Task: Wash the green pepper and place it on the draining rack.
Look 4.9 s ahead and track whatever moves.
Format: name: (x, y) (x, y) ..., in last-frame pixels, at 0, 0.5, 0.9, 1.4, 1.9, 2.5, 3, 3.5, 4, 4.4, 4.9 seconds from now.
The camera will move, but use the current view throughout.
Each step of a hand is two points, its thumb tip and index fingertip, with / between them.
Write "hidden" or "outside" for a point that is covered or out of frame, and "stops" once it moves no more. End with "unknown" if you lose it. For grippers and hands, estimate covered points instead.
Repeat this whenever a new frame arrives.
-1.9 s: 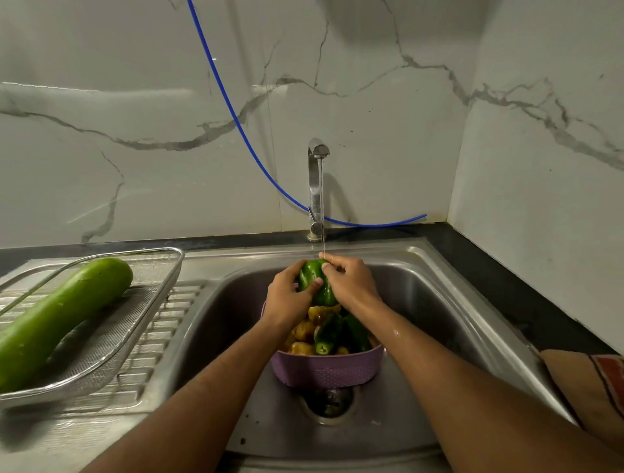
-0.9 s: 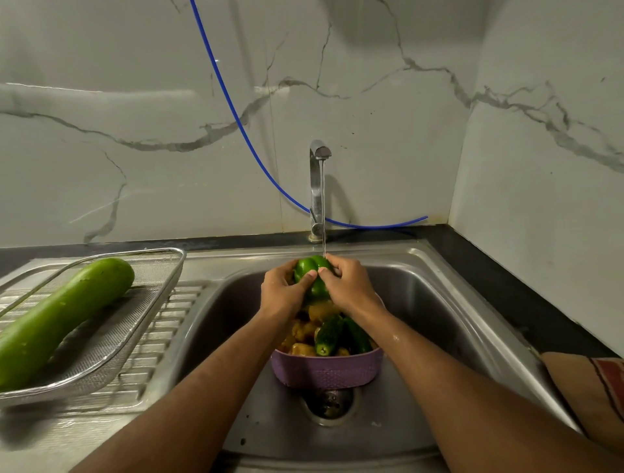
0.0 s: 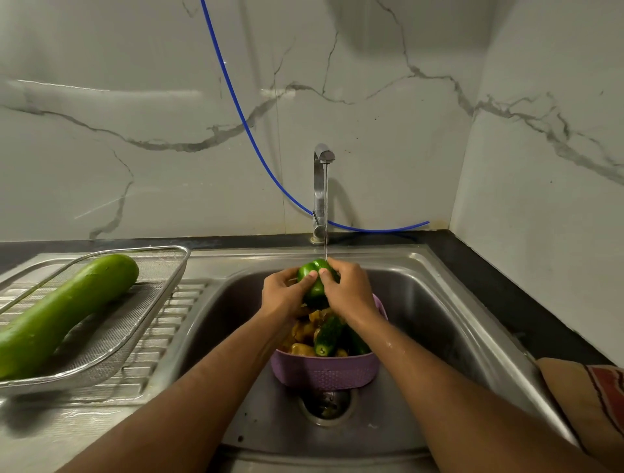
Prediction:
green bell pepper: (317, 280) (314, 277) (315, 293) (323, 290) (321, 282) (323, 270) (322, 274) (331, 272) (329, 276) (322, 281) (317, 278)
left hand: (313, 275)/(309, 270) (308, 271)/(303, 274) (305, 275)/(304, 278) (314, 275)/(317, 274) (310, 271)/(311, 263) (310, 270)/(308, 254) (313, 265)/(326, 279) (325, 263)/(319, 247) (318, 271)/(319, 253) (311, 276)/(313, 268) (308, 259)/(316, 269)
right hand: (322, 267)/(325, 257) (315, 267)/(322, 250) (322, 286)/(320, 267) (330, 282)/(327, 264) (327, 279)/(327, 256) (330, 253)/(332, 247) (324, 261)/(328, 249) (336, 246)/(337, 251) (320, 256)/(329, 255) (318, 265)/(331, 253) (316, 257)/(313, 259)

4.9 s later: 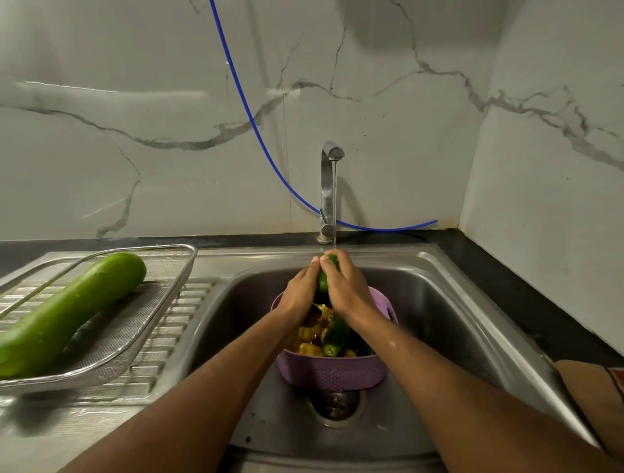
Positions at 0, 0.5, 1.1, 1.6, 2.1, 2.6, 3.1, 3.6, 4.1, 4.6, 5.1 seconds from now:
green bell pepper: (326, 277) (325, 276) (325, 266) (319, 272) (314, 266) (329, 266) (335, 265) (318, 269) (313, 271) (327, 275) (327, 276)
left hand: (317, 258)/(324, 268) (320, 262)/(321, 268) (331, 256)/(323, 266) (324, 263)/(330, 258) (317, 256)/(319, 249) (321, 248)/(336, 265) (324, 246)/(342, 259) (308, 252)/(324, 261) (314, 258)/(309, 252) (323, 259)/(328, 259) (314, 262)/(340, 279)
right hand: (325, 256)/(321, 257) (328, 255)/(328, 247) (338, 250)/(340, 243) (325, 253)/(332, 246) (325, 246)/(318, 252) (341, 230)/(326, 246) (343, 231)/(348, 226) (331, 246)/(317, 254) (331, 253)/(322, 277) (325, 263)/(334, 245) (328, 283)/(335, 261)

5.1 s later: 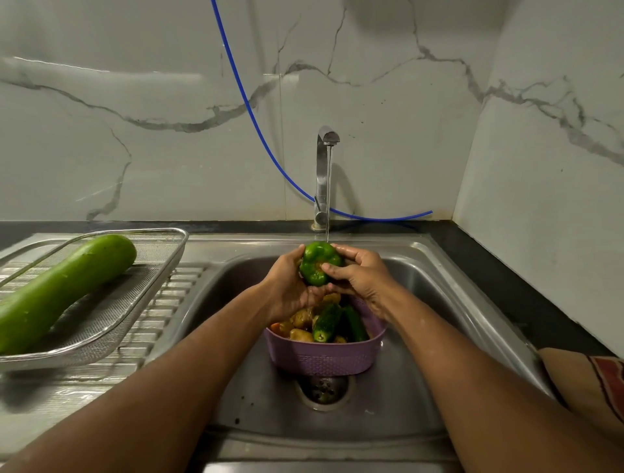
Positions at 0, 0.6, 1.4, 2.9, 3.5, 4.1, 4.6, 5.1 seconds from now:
green bell pepper: (319, 263) (318, 260) (319, 267) (315, 263) (317, 275) (318, 264) (316, 252) (313, 251)
left hand: (307, 249)/(332, 266) (313, 250)/(309, 246) (321, 268)/(316, 244) (316, 251)/(315, 246) (315, 257)/(324, 270) (314, 251)/(317, 251) (309, 243)/(306, 232) (300, 238)/(300, 234)
right hand: (320, 270)/(328, 249) (329, 256)/(330, 236) (332, 243)/(330, 248) (326, 246)/(329, 237) (324, 248)/(321, 249) (325, 244)/(329, 235) (326, 236)/(335, 222) (316, 237)/(324, 224)

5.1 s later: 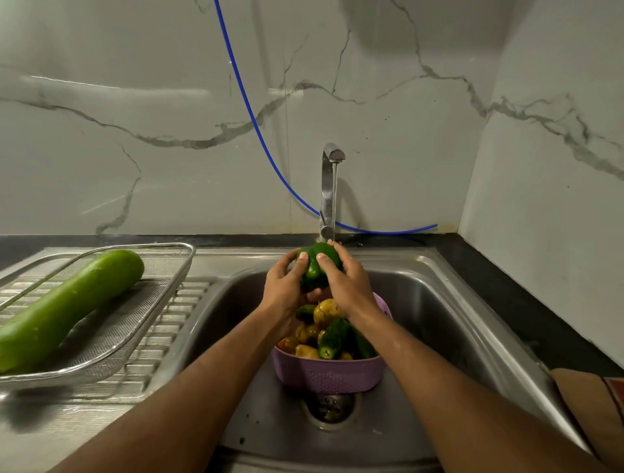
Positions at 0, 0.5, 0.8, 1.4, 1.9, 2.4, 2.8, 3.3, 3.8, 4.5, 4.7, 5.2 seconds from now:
green bell pepper: (319, 266) (324, 271) (320, 270) (332, 274) (331, 277) (330, 281) (334, 290) (341, 284) (337, 286) (330, 277) (327, 273) (339, 270)
left hand: (305, 254)/(306, 249) (308, 259)/(316, 260) (311, 263)/(303, 257) (332, 273)/(328, 250) (327, 243)/(336, 257) (336, 248)/(343, 261) (345, 283)/(338, 270) (316, 252)/(331, 275) (326, 265)/(333, 277) (316, 264)/(316, 259) (326, 268)/(310, 252) (351, 293)/(334, 244)
right hand: (322, 252)/(329, 239) (322, 253)/(335, 236) (327, 256)/(337, 249) (333, 258)/(330, 259) (325, 264)/(331, 251) (335, 255)/(335, 265) (343, 270)/(338, 289) (356, 264)/(336, 306) (342, 265)/(344, 286) (339, 265)/(319, 283) (345, 265)/(323, 284) (363, 250)/(350, 272)

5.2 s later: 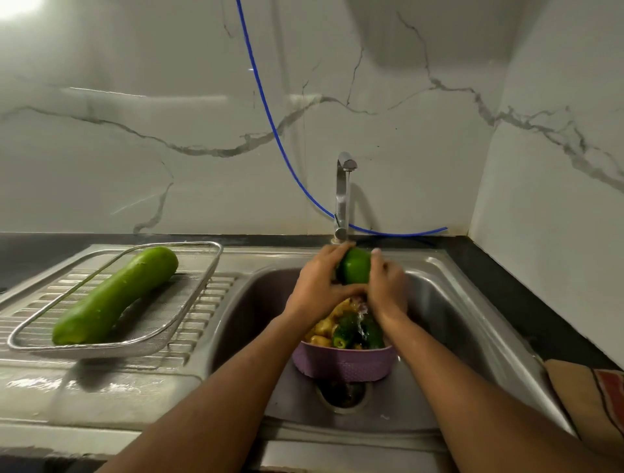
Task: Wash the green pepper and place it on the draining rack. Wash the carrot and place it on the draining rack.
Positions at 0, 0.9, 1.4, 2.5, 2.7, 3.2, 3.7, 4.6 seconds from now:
green bell pepper: (355, 268) (187, 258) (146, 313) stops
small orange carrot: (303, 332) (303, 332) (303, 332) hidden hidden (347, 279) (355, 283) (359, 275)
left hand: (366, 289)/(351, 245) (202, 270)/(194, 222) (156, 319)/(158, 281) (315, 320)/(308, 308) (310, 334)/(302, 312) (337, 259)/(340, 269) (349, 268)/(363, 277) (357, 268)/(367, 269)
right hand: (378, 251)/(365, 270) (339, 310)/(339, 316) (337, 314)/(336, 314) (349, 300)/(347, 305) (343, 299)/(341, 302) (351, 265)/(340, 283) (356, 279)/(349, 283) (362, 268)/(352, 286)

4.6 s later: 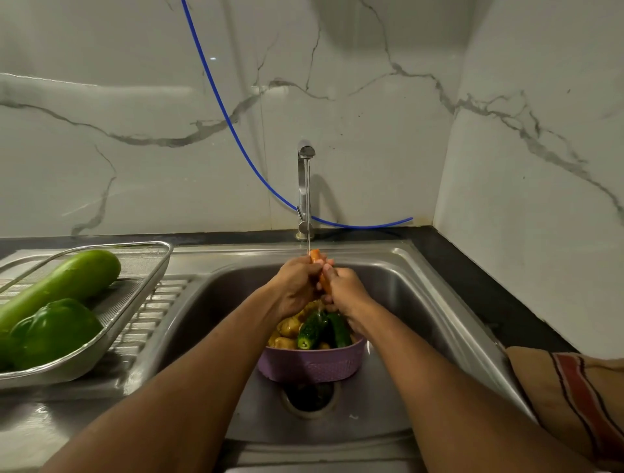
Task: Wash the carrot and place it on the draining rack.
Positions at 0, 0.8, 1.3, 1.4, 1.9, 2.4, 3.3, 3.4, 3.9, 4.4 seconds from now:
small orange carrot: (320, 270) (313, 273) (315, 269) (311, 269) (312, 267) (313, 271) (307, 270) (311, 270) (307, 268) (312, 272)
left hand: (318, 262)/(329, 263) (311, 259)/(315, 268) (317, 262)/(320, 266) (314, 259)/(314, 266) (301, 244)/(320, 256) (303, 240)/(318, 256) (306, 252)/(316, 262) (307, 255)/(318, 259) (301, 249)/(321, 260) (300, 255)/(317, 256)
right hand: (323, 262)/(313, 282) (316, 278)/(315, 283) (317, 273)/(315, 269) (313, 275)/(313, 272) (314, 266)/(307, 268) (316, 262)/(304, 272) (314, 265)/(302, 273) (317, 269)/(308, 267) (310, 246)/(301, 262) (310, 263)/(302, 263)

